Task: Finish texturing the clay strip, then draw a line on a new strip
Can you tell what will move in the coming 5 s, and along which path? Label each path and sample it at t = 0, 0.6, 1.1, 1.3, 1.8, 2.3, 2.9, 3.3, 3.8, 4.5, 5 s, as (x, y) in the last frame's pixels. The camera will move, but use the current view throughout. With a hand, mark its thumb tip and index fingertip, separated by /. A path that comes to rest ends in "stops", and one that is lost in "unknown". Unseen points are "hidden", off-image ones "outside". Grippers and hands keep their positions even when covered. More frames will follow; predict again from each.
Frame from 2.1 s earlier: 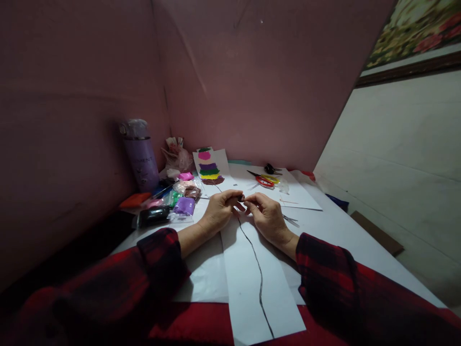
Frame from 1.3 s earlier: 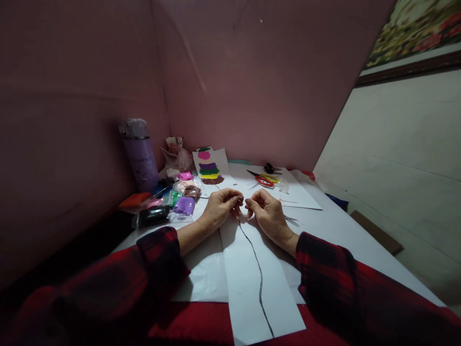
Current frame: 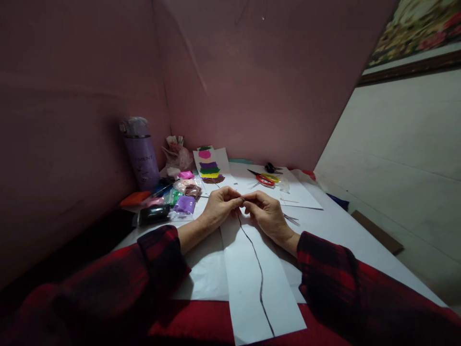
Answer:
right hand: (244, 201)/(242, 201) (245, 200)/(245, 202) (244, 201)/(251, 196) (245, 199)/(248, 199) (244, 201)/(244, 199) (248, 197)/(248, 202) (247, 202)/(249, 198) (247, 199)/(244, 199) (250, 200)/(245, 198) (250, 202)/(244, 201) (247, 205)/(242, 200)

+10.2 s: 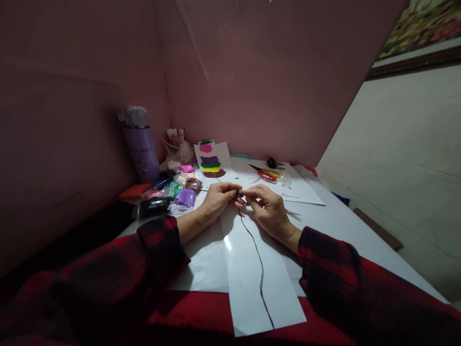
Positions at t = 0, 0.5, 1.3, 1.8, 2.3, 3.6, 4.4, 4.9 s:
small brown clay lump: (239, 193) (241, 194) (242, 198) (249, 194) (246, 195) (243, 195) stops
left hand: (244, 189)/(243, 189) (246, 192)/(242, 190) (251, 194)/(242, 195) (250, 202)/(246, 192) (251, 194)/(242, 194) (248, 188)/(242, 190) (249, 193)/(242, 192) (246, 192)/(242, 190)
right hand: (248, 196)/(241, 195) (253, 195)/(246, 196) (244, 197)/(248, 202) (249, 189)/(251, 196) (246, 194)/(245, 198) (245, 196)/(247, 192) stops

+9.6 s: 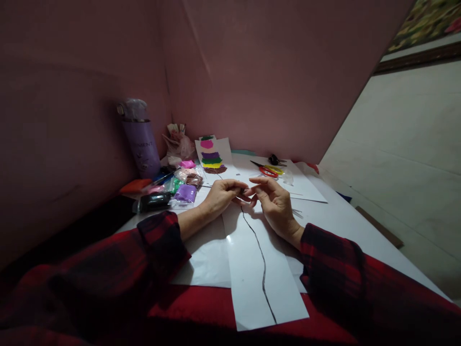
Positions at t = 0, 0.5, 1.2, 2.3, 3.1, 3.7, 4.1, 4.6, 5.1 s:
left hand: (247, 189)/(249, 188) (250, 189)/(245, 188) (246, 188)/(242, 183) (244, 189)/(244, 187) (243, 185)/(241, 184) (241, 181)/(238, 181) (239, 182)/(237, 182) (245, 181)/(241, 183) (246, 185)/(244, 179)
right hand: (255, 188)/(251, 182) (257, 189)/(252, 185) (250, 189)/(248, 184) (255, 194)/(246, 184) (254, 191)/(249, 183) (247, 194)/(243, 180) (244, 199)/(237, 178) (254, 186)/(249, 174) (249, 189)/(247, 177)

